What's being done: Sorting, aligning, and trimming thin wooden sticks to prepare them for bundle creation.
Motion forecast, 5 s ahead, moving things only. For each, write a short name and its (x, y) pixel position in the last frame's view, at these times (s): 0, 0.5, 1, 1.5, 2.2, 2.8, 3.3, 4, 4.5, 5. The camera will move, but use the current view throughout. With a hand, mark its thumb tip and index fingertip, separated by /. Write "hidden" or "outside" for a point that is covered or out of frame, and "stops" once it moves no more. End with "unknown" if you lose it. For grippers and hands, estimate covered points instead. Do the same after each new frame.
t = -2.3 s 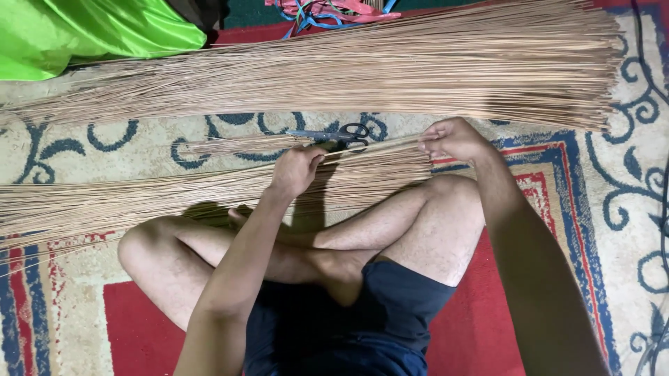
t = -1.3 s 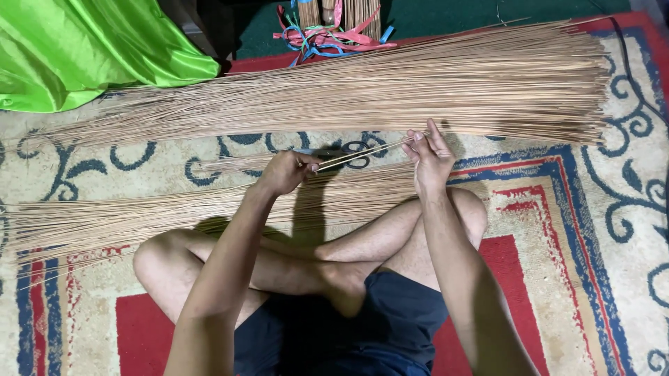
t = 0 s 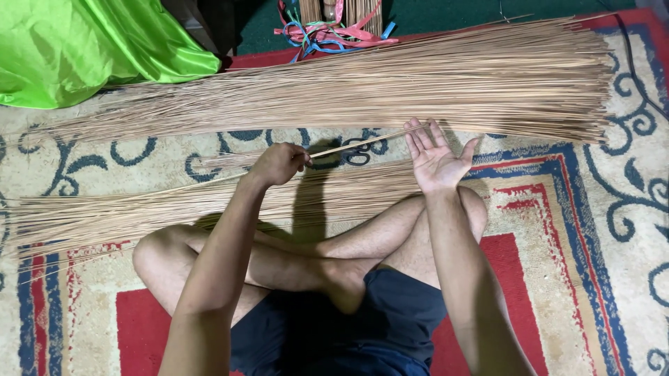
thin wooden sticks: (251, 172) (249, 176) (244, 178) (266, 164) (303, 160) (348, 162) (383, 172) (411, 177) (418, 176) (418, 171)
left hand: (304, 160)/(308, 166) (307, 163)/(311, 170) (332, 173)/(334, 178) (286, 173)/(292, 173) (279, 169)/(279, 170) (290, 168)/(289, 170) (321, 178)/(320, 182) (295, 186)/(297, 189) (290, 169)/(287, 161) (291, 165)/(292, 152)
right hand: (479, 137)/(433, 118) (426, 135)/(434, 121) (352, 174)/(349, 167) (387, 168)/(385, 168) (390, 164)/(389, 164) (376, 169)/(372, 167) (350, 178)/(348, 176) (328, 185)/(324, 182) (322, 170)/(325, 173) (337, 147)/(339, 152)

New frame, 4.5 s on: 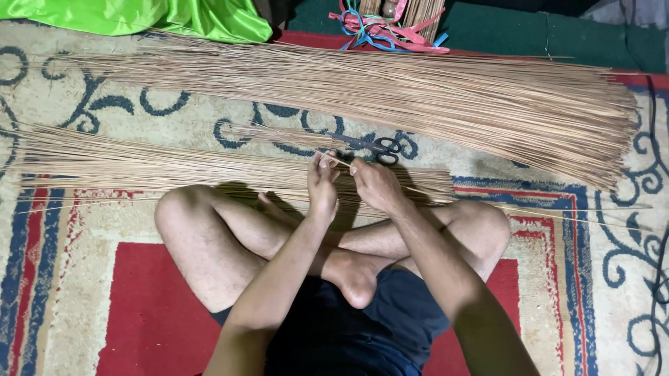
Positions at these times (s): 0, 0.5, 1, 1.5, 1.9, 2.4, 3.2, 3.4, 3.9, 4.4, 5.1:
black-handled scissors: (369, 146) (369, 146) (381, 146) (367, 122) (353, 140) (349, 142) (340, 138) (341, 138) (382, 128) (395, 149) (391, 148)
thin wooden sticks: (450, 202) (447, 195) (426, 194) (418, 190) (417, 188) (417, 189) (415, 185) (416, 186) (419, 190) (421, 196) (427, 201)
left hand: (325, 164)/(322, 154) (320, 158)/(324, 146) (325, 156)/(332, 145) (331, 157)/(337, 146) (333, 157)/(341, 150) (333, 159)/(343, 154) (329, 157)/(336, 148) (328, 156)/(334, 147) (327, 159)/(335, 150) (322, 163)/(330, 155) (310, 166)/(317, 158)
right hand: (355, 172)/(357, 175) (373, 153)/(373, 158) (401, 159)/(403, 152) (367, 140)/(385, 132) (365, 149)/(377, 139) (366, 147)/(377, 138) (359, 134)/(362, 122) (360, 138)/(363, 127) (396, 137)/(399, 130) (412, 163)/(416, 154) (409, 150)/(411, 149)

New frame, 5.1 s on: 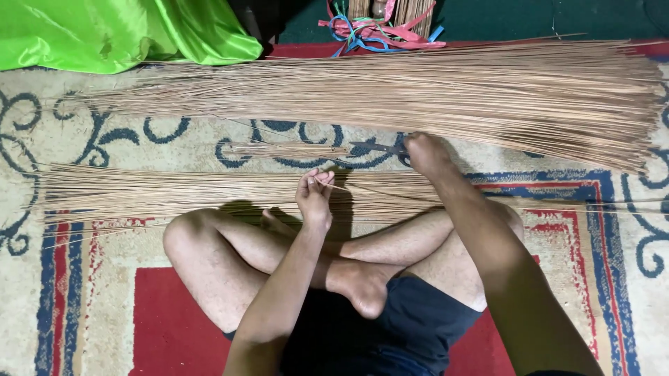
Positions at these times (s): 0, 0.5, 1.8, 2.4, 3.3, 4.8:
thin wooden sticks: (431, 204) (436, 191) (349, 182) (270, 183) hidden hidden
left hand: (307, 179)/(313, 170) (247, 162)/(251, 151) (331, 191)/(337, 185) (314, 190)/(318, 185) (314, 185)/(321, 180) (248, 135)/(252, 129)
right hand: (408, 150)/(410, 149) (380, 186)/(380, 191) (362, 190)/(356, 182) (374, 184)/(374, 182) (374, 182)/(369, 176) (286, 123)/(286, 119)

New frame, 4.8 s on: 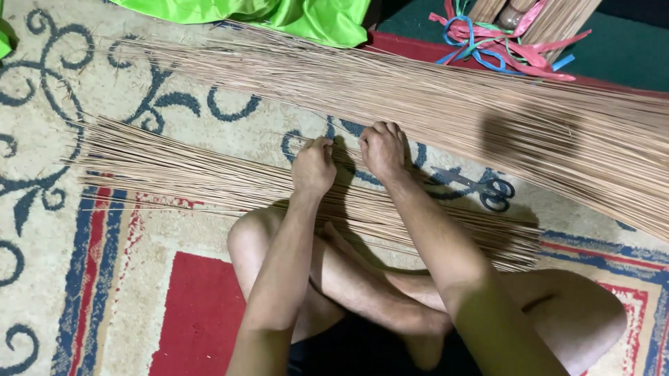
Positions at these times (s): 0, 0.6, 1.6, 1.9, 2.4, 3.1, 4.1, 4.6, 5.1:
thin wooden sticks: hidden hidden hidden (391, 121) (431, 187) (414, 217) (333, 209) stops
left hand: (326, 153)/(331, 147) (344, 154)/(349, 148) (354, 127)/(353, 121) (378, 127)/(381, 114) (354, 178)/(364, 175) (392, 221)/(394, 221) (376, 215)/(376, 212) (373, 214)/(374, 212) (373, 215)/(379, 210)
right hand: (362, 144)/(364, 140) (384, 167)/(386, 161) (397, 121)/(401, 119) (403, 125)/(407, 124) (467, 194)/(467, 190) (467, 229)/(467, 225) (539, 252)/(530, 246) (523, 243)/(517, 235) (529, 244)/(527, 233)

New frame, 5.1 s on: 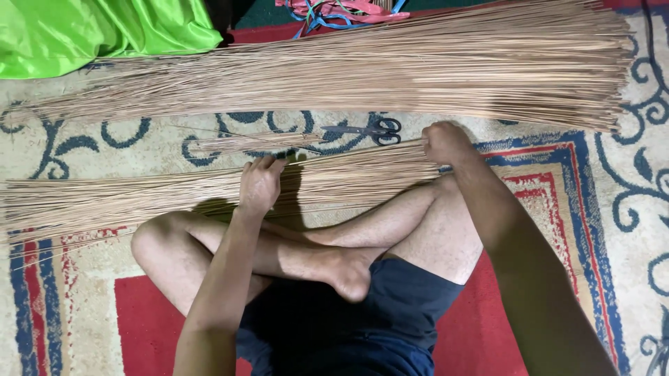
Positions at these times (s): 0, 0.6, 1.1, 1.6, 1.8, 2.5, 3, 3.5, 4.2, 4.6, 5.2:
thin wooden sticks: (238, 173) (233, 170) (232, 170) (230, 165) (230, 165) (240, 164) (267, 162) (265, 169) (298, 166) (326, 162) (355, 164)
left hand: (281, 168)/(285, 163) (273, 162)/(284, 154) (276, 160)/(282, 155) (272, 156)/(278, 151) (272, 155)/(278, 150) (272, 161)/(273, 162) (285, 168)/(286, 170) (299, 177)/(301, 178) (296, 177)/(300, 180) (300, 173)/(296, 171) (318, 175)/(316, 175)
right hand: (428, 147)/(426, 140) (439, 120)/(449, 111) (438, 121)/(458, 101) (448, 114)/(469, 99) (449, 114)/(472, 99) (458, 116)/(474, 104) (486, 121)/(504, 127) (336, 170)/(334, 158) (351, 169)/(349, 164) (362, 164)/(360, 163) (344, 169)/(340, 166)

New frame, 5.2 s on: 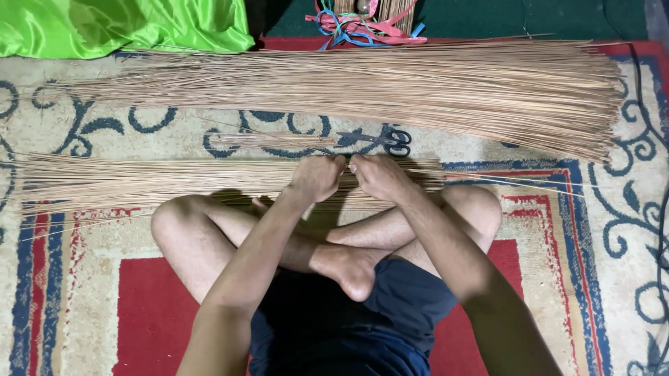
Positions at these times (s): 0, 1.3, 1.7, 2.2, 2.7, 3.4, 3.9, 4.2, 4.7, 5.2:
black-handled scissors: (376, 139) (376, 139) (376, 139) (376, 139) (389, 136) (368, 115) (356, 63) (347, 105) (341, 121) (335, 124)
thin wooden sticks: (371, 167) (432, 177) (444, 172) (442, 179) (425, 173) (409, 171) stops
left hand: (335, 174)/(333, 174) (319, 169)/(319, 169) (314, 153)/(301, 146) (316, 142)/(319, 128) (310, 148)/(316, 139) (323, 148)/(328, 138) (326, 146)/(332, 135) (327, 149)/(334, 139) (329, 148)/(336, 139) (333, 150)/(341, 140)
right hand: (360, 171)/(355, 169) (356, 170)/(351, 170) (338, 151)/(335, 158) (341, 151)/(338, 159) (411, 143)/(410, 131) (382, 129)/(384, 118) (351, 79)/(348, 85) (342, 121)/(353, 125) (351, 128)/(362, 116) (349, 131)/(363, 117)

